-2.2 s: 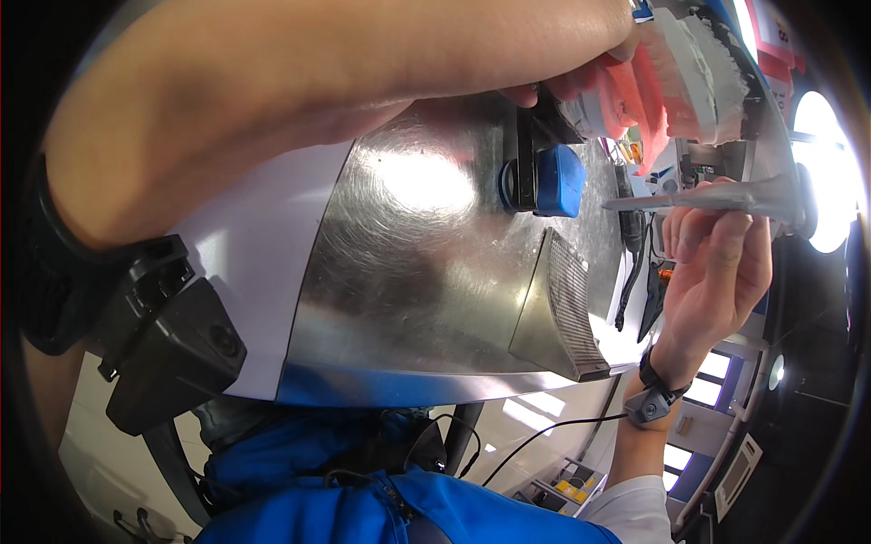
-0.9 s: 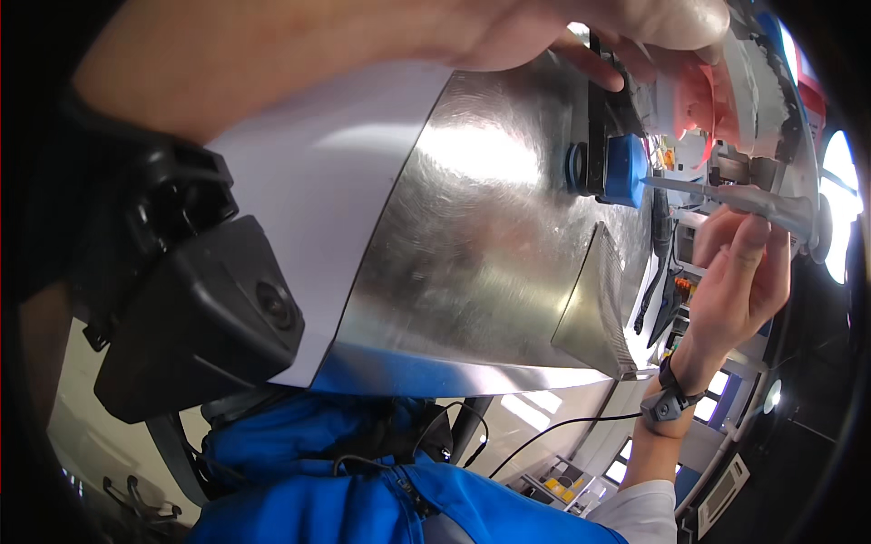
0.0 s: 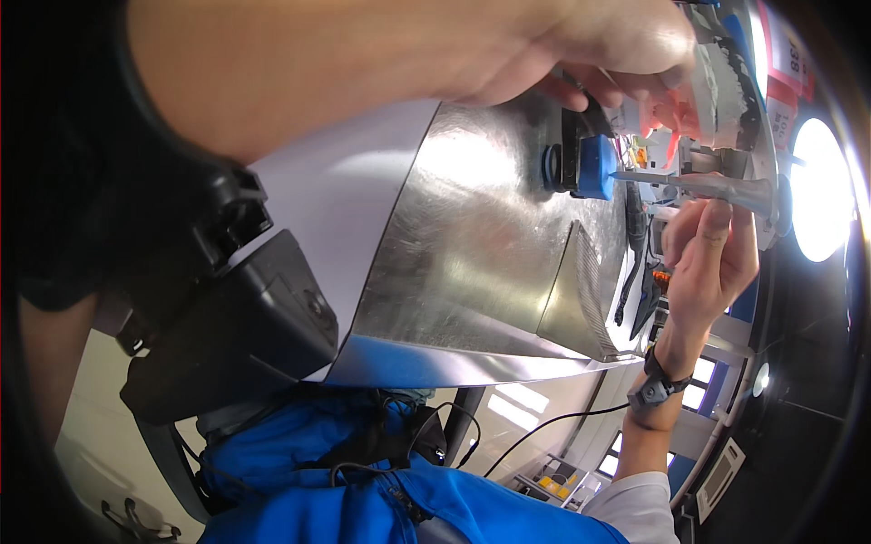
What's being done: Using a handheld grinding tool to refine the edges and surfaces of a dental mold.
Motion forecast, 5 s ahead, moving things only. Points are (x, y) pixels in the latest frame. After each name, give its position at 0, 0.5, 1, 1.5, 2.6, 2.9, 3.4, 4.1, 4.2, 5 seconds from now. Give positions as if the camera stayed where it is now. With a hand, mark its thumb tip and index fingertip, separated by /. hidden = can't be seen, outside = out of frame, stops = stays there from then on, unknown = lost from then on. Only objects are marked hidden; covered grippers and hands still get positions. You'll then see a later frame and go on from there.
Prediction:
dental articulator with upper cast: (660, 120) (675, 129) (667, 120) (669, 121) (775, 107) (729, 91) (672, 55) (694, 68) stops
lower dental mold: (633, 114) (633, 114) (633, 114) (633, 114) (633, 114) (633, 114) (633, 114) hidden hidden (627, 158)
red articulating paper: (670, 120) (670, 120) (670, 120) (670, 120) (670, 120) (670, 120) (670, 120) (674, 214) (670, 207) (638, 158)
handheld grinding tool: (634, 220) (634, 220) (634, 220) (634, 220) (634, 220) (634, 219) (633, 216) (632, 212) (629, 206) (636, 281)
left hand: (703, 70)/(694, 110) (694, 64)/(696, 103) (685, 50)/(685, 88) (673, 68)/(666, 98) (659, 98)/outside (656, 42)/outside (667, 39)/outside (704, 242)/(703, 229) (698, 234)/(694, 222) (652, 203)/(697, 159)
right hand: (725, 204)/(700, 183) (735, 215)/(713, 186) (728, 203)/(704, 169) (722, 205)/(700, 185) (821, 134)/(788, 99) unknown

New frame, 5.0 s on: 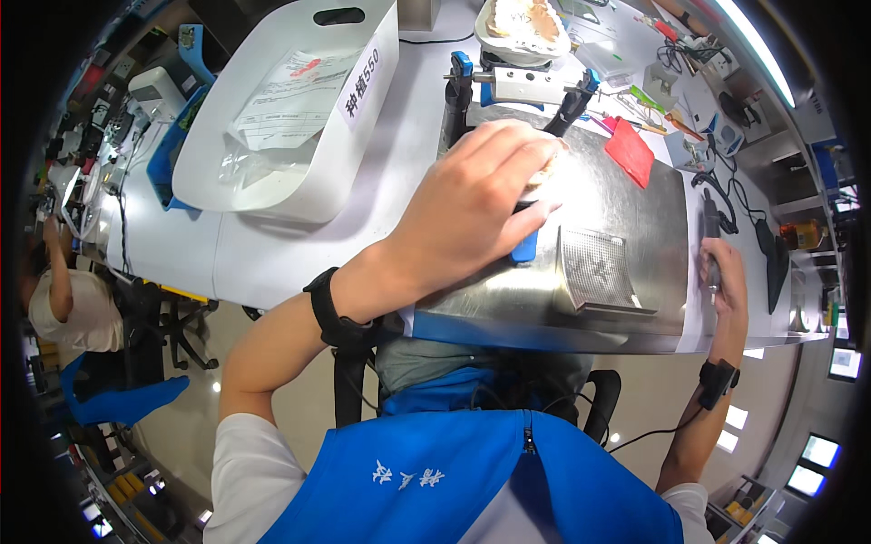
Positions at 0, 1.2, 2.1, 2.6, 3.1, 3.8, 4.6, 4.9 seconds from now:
handheld grinding tool: (712, 245) (617, 172) (624, 177) stops
left hand: (548, 199)/(557, 149) (537, 191)/(543, 155) (541, 176)/(546, 145) (545, 173)/(552, 141) unknown
right hand: (704, 243)/(705, 241) (616, 178)/(610, 157) (616, 174)/(607, 155) (621, 176)/(609, 155) stops

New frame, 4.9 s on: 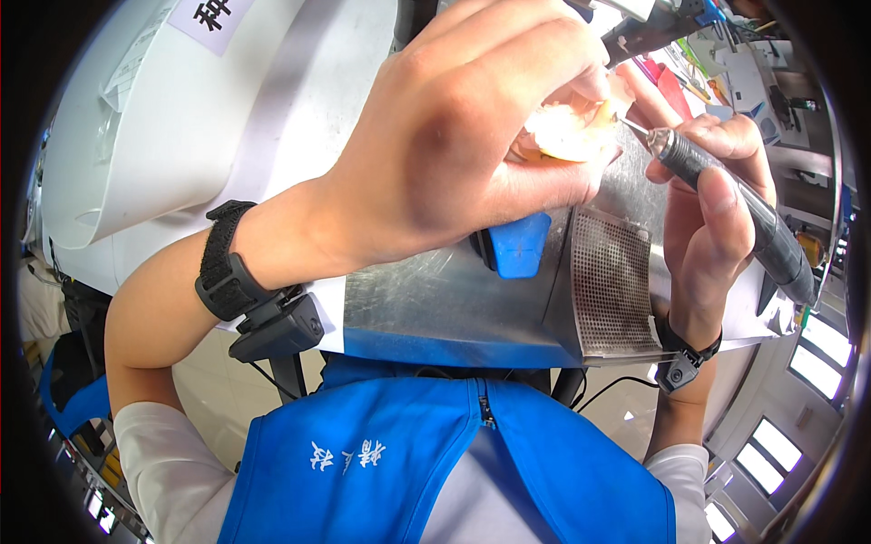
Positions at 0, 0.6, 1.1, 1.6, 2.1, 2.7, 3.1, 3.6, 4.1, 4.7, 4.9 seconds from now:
lower dental mold: (572, 126) (573, 125) (571, 124) (571, 124) (571, 123) (570, 123) (568, 122) (570, 122) (571, 123) (572, 120) (591, 100)
handheld grinding tool: (735, 209) (736, 205) (737, 203) (738, 204) (734, 214) (736, 215) (736, 211) (734, 213) (735, 215) (742, 215) (753, 197)
left hand: (575, 144)/(594, 80) (582, 142)/(604, 81) (581, 137)/(618, 85) (575, 142)/(604, 89) (575, 139)/(593, 87) (580, 140)/(602, 84) (583, 144)/(598, 81) (581, 145)/(592, 81) (578, 146)/(593, 77) (583, 146)/(600, 85) (597, 128)/(609, 72)
right hand: (716, 184)/(685, 130) (720, 178)/(686, 130) (721, 177)/(683, 124) (720, 180)/(682, 126) (716, 194)/(684, 137) (724, 192)/(690, 133) (722, 187)/(685, 130) (718, 189)/(681, 128) (716, 191)/(682, 137) (719, 188)/(683, 135) (733, 171)/(700, 127)

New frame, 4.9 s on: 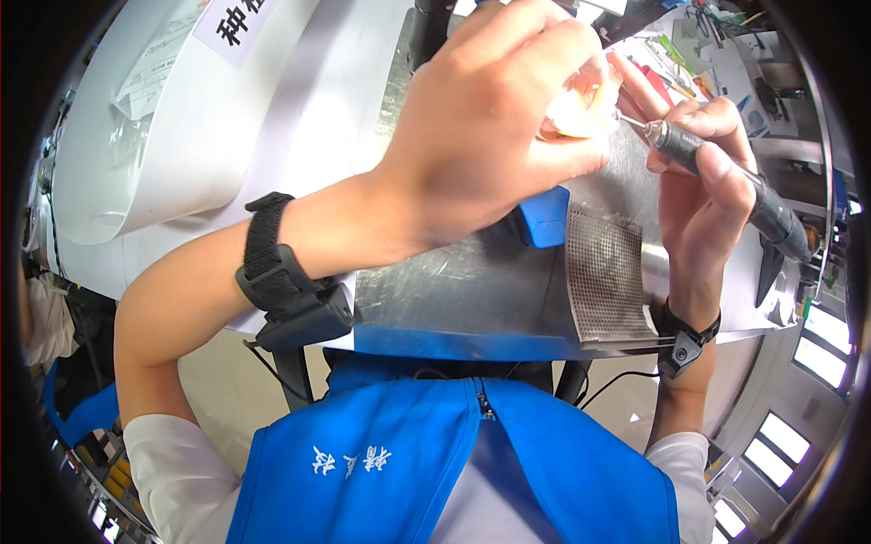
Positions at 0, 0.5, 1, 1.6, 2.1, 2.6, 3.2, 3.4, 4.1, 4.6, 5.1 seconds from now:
lower dental mold: (577, 106) (580, 104) (579, 104) (579, 105) (582, 105) (582, 100) (574, 107) (574, 105) (570, 107) (551, 104) (546, 96)
left hand: (584, 132)/(592, 81) (592, 127)/(596, 72) (586, 128)/(595, 73) (586, 131)/(596, 76) (588, 130)/(599, 75) (591, 133)/(602, 71) (579, 131)/(598, 78) (580, 133)/(594, 79) (577, 130)/(597, 78) (568, 139)/(588, 88) (561, 151)/(600, 65)
right hand: (710, 161)/(678, 124) (703, 156)/(675, 123) (705, 160)/(681, 129) (702, 153)/(681, 126) (705, 154)/(683, 125) (702, 146)/(680, 120) (688, 133)/(670, 113) (697, 135)/(677, 115) (704, 160)/(677, 131) (694, 157)/(668, 131) (705, 151)/(676, 138)

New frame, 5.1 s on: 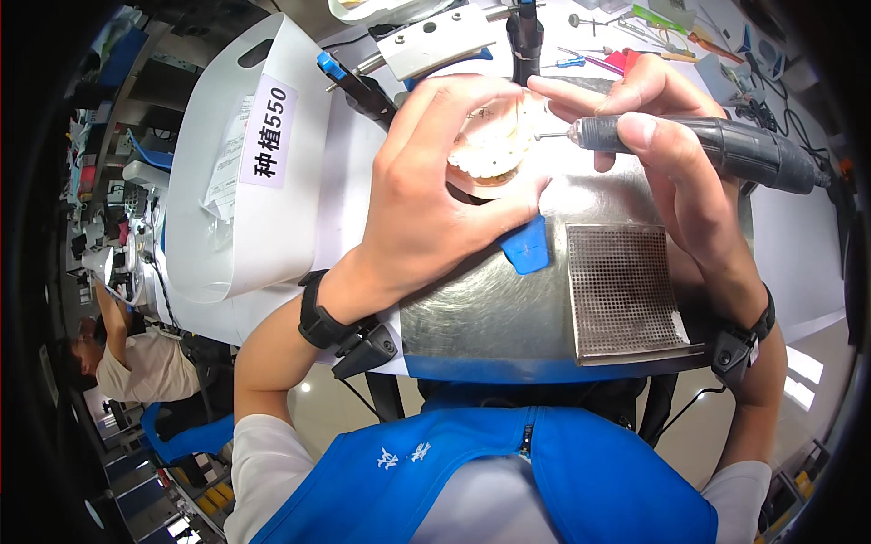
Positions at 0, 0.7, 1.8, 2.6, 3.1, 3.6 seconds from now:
lower dental mold: (490, 143) (584, 198) (629, 234) (631, 226) stops
handheld grinding tool: (701, 144) (790, 182) (748, 227) stops
left hand: (533, 182)/(516, 94) (587, 257)/(609, 126) (641, 297)/(663, 213) (645, 290)/(667, 216) (647, 290)/(664, 220) (643, 287)/(660, 213)
right hand: (634, 124)/(611, 125) (786, 159)/(731, 129) (737, 237)/(712, 190) (736, 223)/(712, 187) (733, 218)/(711, 189) (734, 213)/(710, 188)

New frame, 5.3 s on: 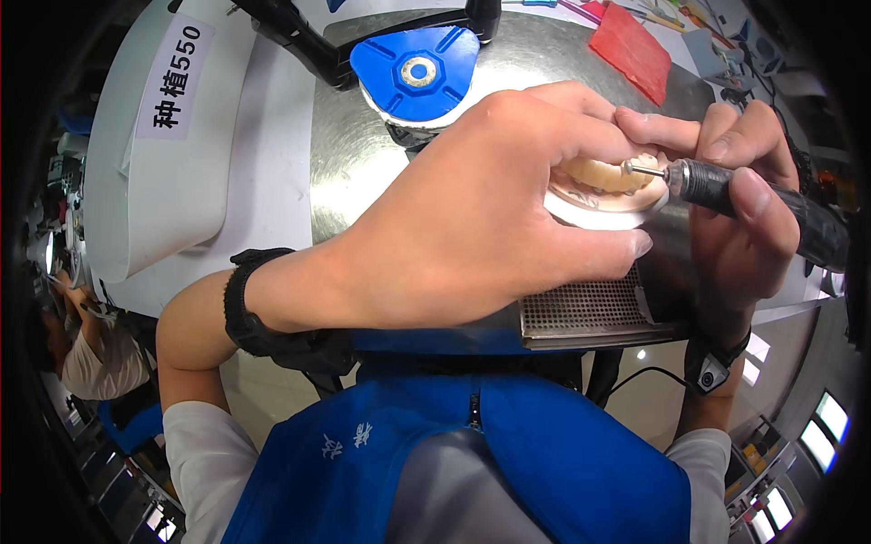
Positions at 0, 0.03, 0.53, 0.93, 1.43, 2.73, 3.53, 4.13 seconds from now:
lower dental mold: (606, 184) (606, 182) (607, 181) (607, 179) (604, 175) (610, 177) (589, 169) (588, 173)
left hand: (613, 240)/(638, 183) (612, 239)/(638, 182) (610, 233)/(650, 174) (614, 234)/(640, 176) (610, 234)/(634, 180) (617, 237)/(648, 178) (587, 200)/(593, 165) (573, 204)/(629, 146)

